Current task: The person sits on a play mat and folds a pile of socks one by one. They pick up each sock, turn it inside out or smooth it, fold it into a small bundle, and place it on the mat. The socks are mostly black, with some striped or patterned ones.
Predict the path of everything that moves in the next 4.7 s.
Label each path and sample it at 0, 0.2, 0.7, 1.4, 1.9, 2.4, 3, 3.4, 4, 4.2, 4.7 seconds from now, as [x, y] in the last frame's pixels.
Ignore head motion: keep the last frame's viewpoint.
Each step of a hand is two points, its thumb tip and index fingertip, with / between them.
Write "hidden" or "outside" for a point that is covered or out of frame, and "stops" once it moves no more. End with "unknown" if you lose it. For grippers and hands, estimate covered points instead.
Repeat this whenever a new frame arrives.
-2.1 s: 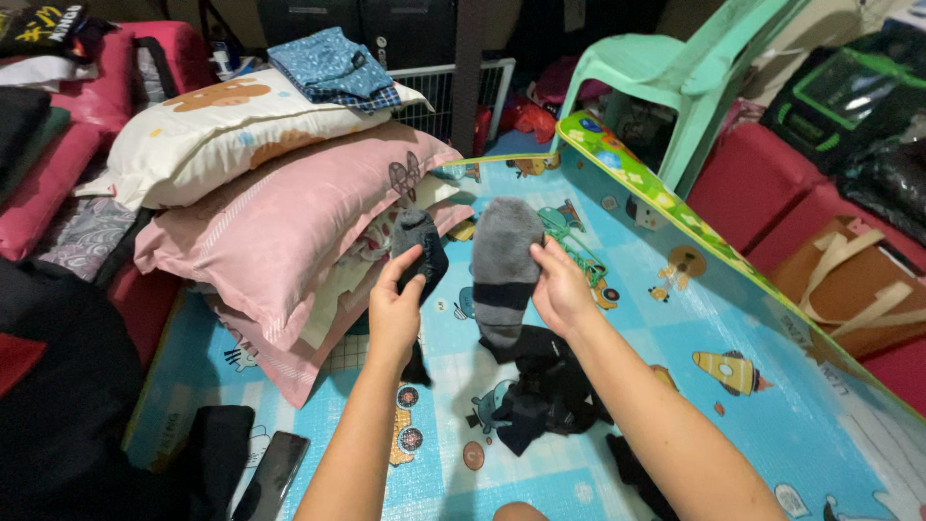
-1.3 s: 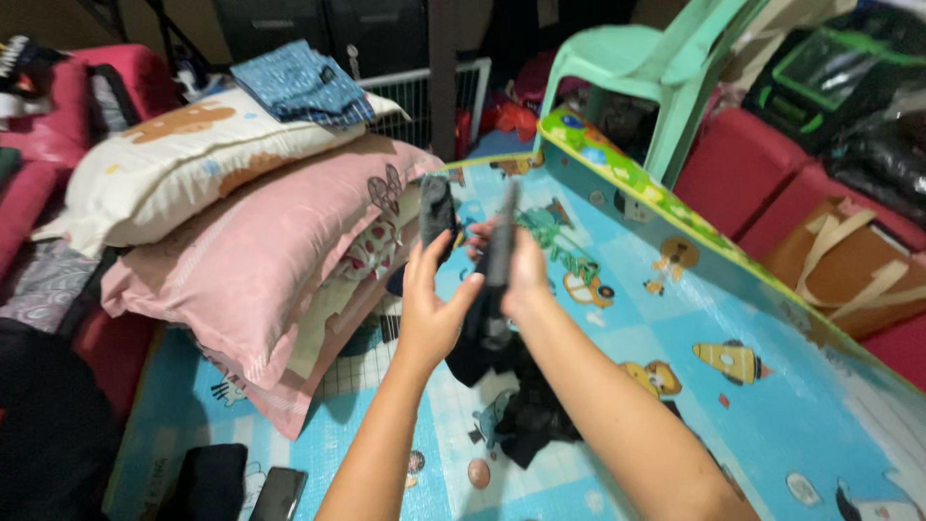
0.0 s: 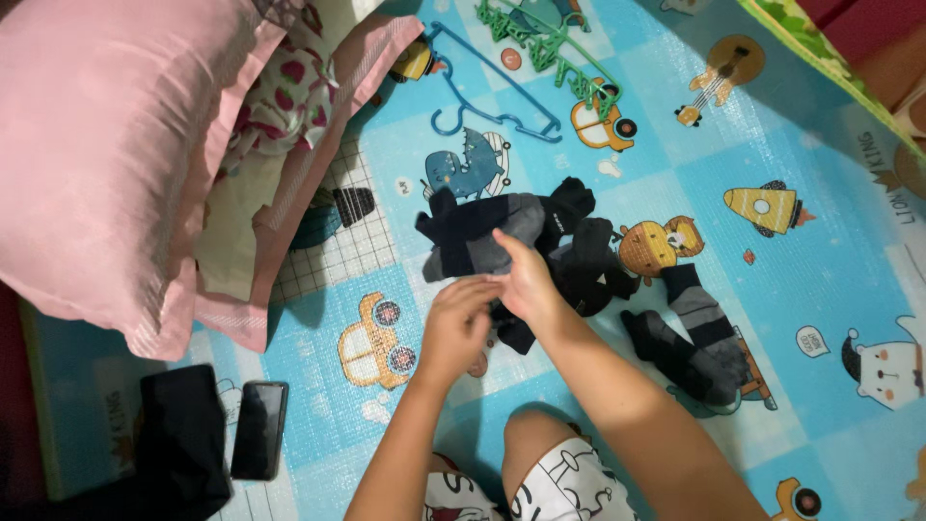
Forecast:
navy and grey sock: [485, 236] [484, 238] [439, 269] [476, 248] [455, 220] [479, 188] [439, 144] [416, 168] [481, 250] [445, 208] [442, 214]
left hand: [481, 314]/[494, 292] [415, 283]/[449, 295] [400, 263]/[368, 227] [470, 261]/[454, 243] [433, 197]/[402, 182] [479, 226]/[448, 185] [376, 135]/[360, 113] [397, 178]/[354, 124] [487, 349]/[492, 306] [400, 206]/[407, 176] [385, 187]/[403, 176]
right hand: [501, 235]/[494, 239] [504, 234]/[486, 227] [584, 216]/[534, 201] [483, 214]/[468, 214] [491, 213]/[477, 181] [500, 167]/[508, 134] [450, 198]/[433, 143] [460, 188]/[458, 162] [470, 182]/[453, 153] [492, 193]/[471, 153] [483, 226]/[462, 215]

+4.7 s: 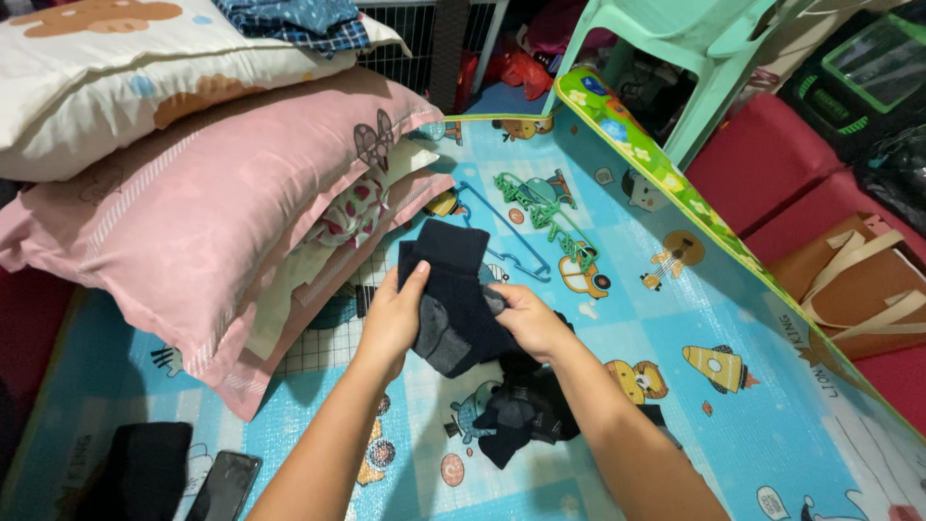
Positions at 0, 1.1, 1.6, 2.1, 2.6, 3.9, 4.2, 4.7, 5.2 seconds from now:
navy and grey sock: [456, 297] [490, 304] [477, 302] [480, 299] [468, 296] [494, 287] [494, 280] [478, 300] [478, 323]
left hand: [423, 265]/[433, 262] [464, 358]/[481, 326] [460, 297]/[422, 261] [457, 301]/[428, 285] [474, 344]/[464, 335] [501, 348]/[490, 312] [488, 330]/[482, 308] [421, 307]/[440, 301] [448, 273]/[454, 276]
right hand: [485, 314]/[469, 303] [494, 300]/[504, 247] [520, 291]/[515, 264] [515, 309]/[507, 288] [496, 309]/[500, 305] [515, 318]/[502, 287] [500, 311]/[494, 288] [490, 312]/[480, 296] [492, 337]/[471, 318]

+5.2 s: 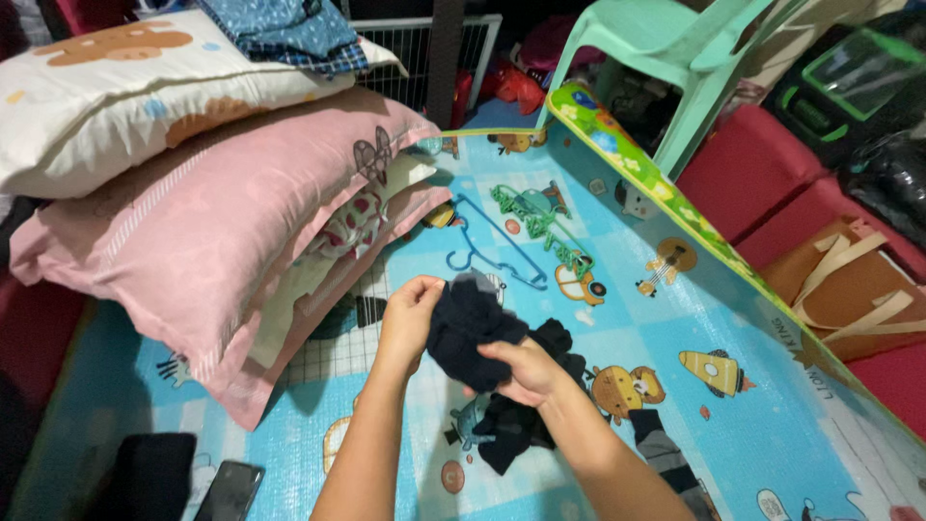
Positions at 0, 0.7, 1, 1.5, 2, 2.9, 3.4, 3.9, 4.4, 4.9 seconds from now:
navy and grey sock: [472, 333] [493, 313] [484, 347] [557, 345] [540, 287] [518, 298] [500, 306] [492, 294] [416, 319] [422, 355]
left hand: [441, 286]/[447, 289] [477, 316]/[479, 305] [469, 294]/[466, 301] [526, 340]/[535, 353] [504, 322]/[495, 306] [482, 348]/[487, 343] [489, 334]/[485, 319] [504, 361]/[504, 355] [417, 324]/[393, 304] [418, 353]/[398, 353]
right hand: [486, 346]/[464, 328] [493, 332]/[494, 310] [499, 371]/[494, 331] [576, 346]/[549, 314] [540, 324]/[544, 267] [517, 314]/[520, 276] [499, 339]/[496, 320] [487, 329]/[494, 290] [475, 312]/[479, 286] [506, 329]/[499, 329]

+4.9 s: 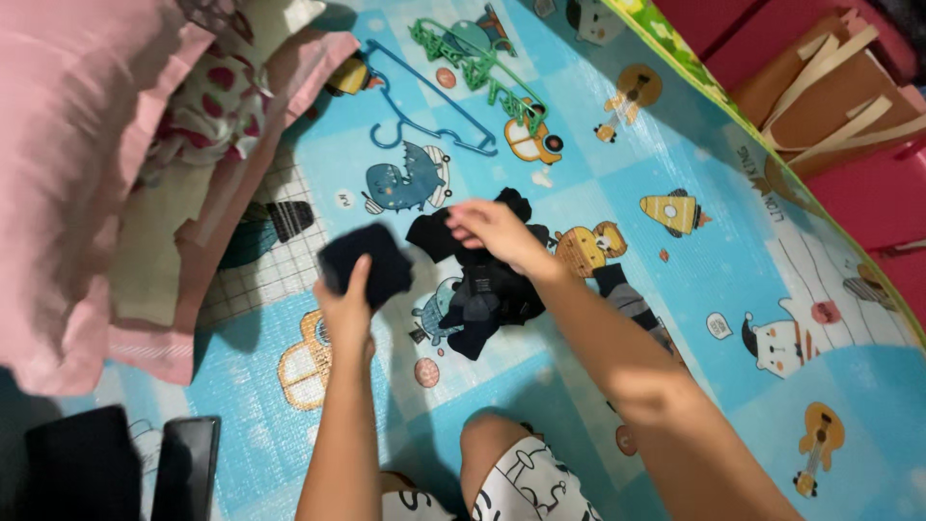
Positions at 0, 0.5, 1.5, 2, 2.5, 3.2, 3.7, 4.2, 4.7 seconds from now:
navy and grey sock: [366, 265] [344, 309] [337, 309] stops
black ankle sock: [434, 234] [434, 234] [400, 234] [385, 305] [396, 302] [389, 296] [369, 293] [364, 276] [424, 233]
plain black sock: hidden hidden hidden [501, 221] [493, 202] [504, 197] [415, 227] [415, 227] hidden
black sock with small logo: hidden hidden hidden hidden hidden hidden [485, 230] [478, 218] [503, 246]
left hand: [363, 262]/[340, 263] [338, 320]/[307, 336] [390, 253]/[379, 239] [371, 323]/[361, 311] [385, 314]/[361, 289] [363, 310]/[353, 308] [351, 314]/[362, 307] [367, 291]/[366, 276] [384, 233]/[406, 205]
right hand: [463, 217]/[455, 217] [468, 285]/[468, 271] [469, 182]/[465, 183] [475, 256]/[472, 246] [487, 250]/[487, 242] [568, 175]/[546, 166] [484, 286]/[481, 281] [510, 222]/[513, 211] [510, 211]/[512, 197]

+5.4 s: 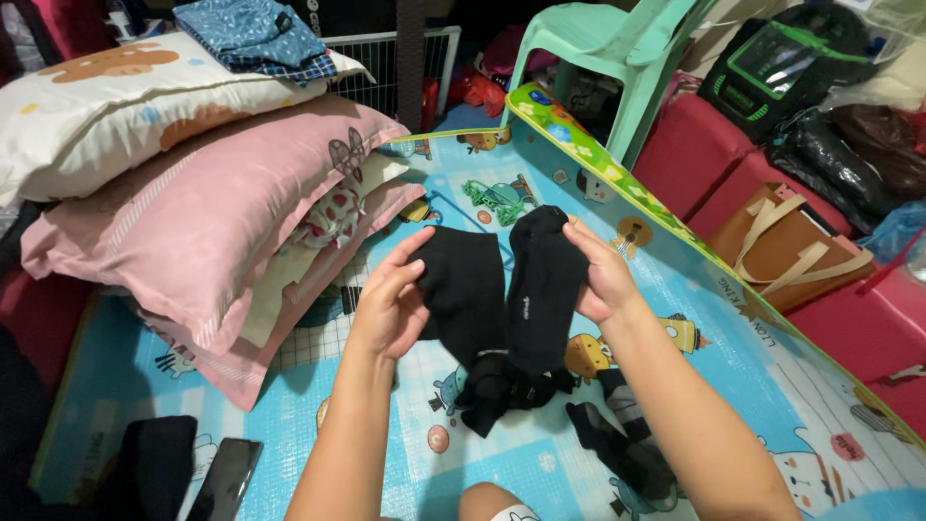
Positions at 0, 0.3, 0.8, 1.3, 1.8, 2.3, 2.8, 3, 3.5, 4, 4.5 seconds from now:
black ankle sock: [463, 289] [459, 294] [447, 287] [458, 295] [468, 321] [459, 330] [476, 344] [477, 344] [476, 345] [430, 341] [422, 327]
black sock with small logo: [541, 289] [551, 284] [525, 277] [530, 315] [520, 323] [493, 325] [507, 329] [509, 332] [514, 340] [492, 322] [499, 297]
left hand: [419, 269]/[432, 232] [415, 277]/[427, 233] [420, 283]/[419, 247] [434, 285]/[418, 264] [438, 292]/[436, 287] [475, 285]/[462, 279] [451, 279]/[466, 288] [453, 283]/[469, 294] [461, 298]/[460, 291] [422, 305]/[421, 305] [433, 327]/[420, 315]
right hand: [568, 227]/[548, 217] [573, 226]/[554, 215] [566, 250]/[562, 236] [564, 283]/[564, 275] [524, 302]/[534, 298] [474, 302]/[479, 298] [504, 291]/[506, 298] [506, 296]/[511, 300] [505, 301]/[509, 302] [516, 308]/[497, 302] [447, 351]/[439, 322]

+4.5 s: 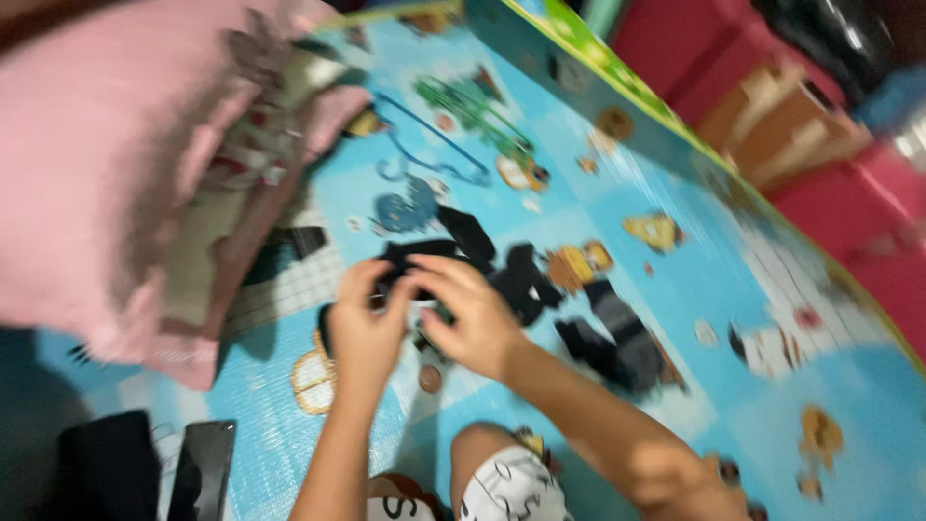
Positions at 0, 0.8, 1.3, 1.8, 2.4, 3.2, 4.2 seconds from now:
black ankle sock: [394, 282] [390, 332] [385, 355] [374, 351] [379, 342] [389, 332] [374, 365]
dark sock with grey patches: hidden [536, 252] [489, 271] [482, 268] [454, 228] stops
black sock: hidden hidden hidden hidden hidden [489, 286] [475, 314]
left hand: [406, 281]/[388, 266] [352, 334]/[357, 316] [346, 360]/[348, 337] [338, 363]/[336, 340] [349, 357]/[341, 333] [370, 355]/[355, 331] [355, 387]/[341, 367]
right hand: [428, 312]/[414, 278] [443, 322]/[456, 294] [491, 289]/[495, 285] [446, 315]/[447, 298] [510, 305]/[510, 298] [498, 299]/[504, 280] [483, 330]/[494, 317]

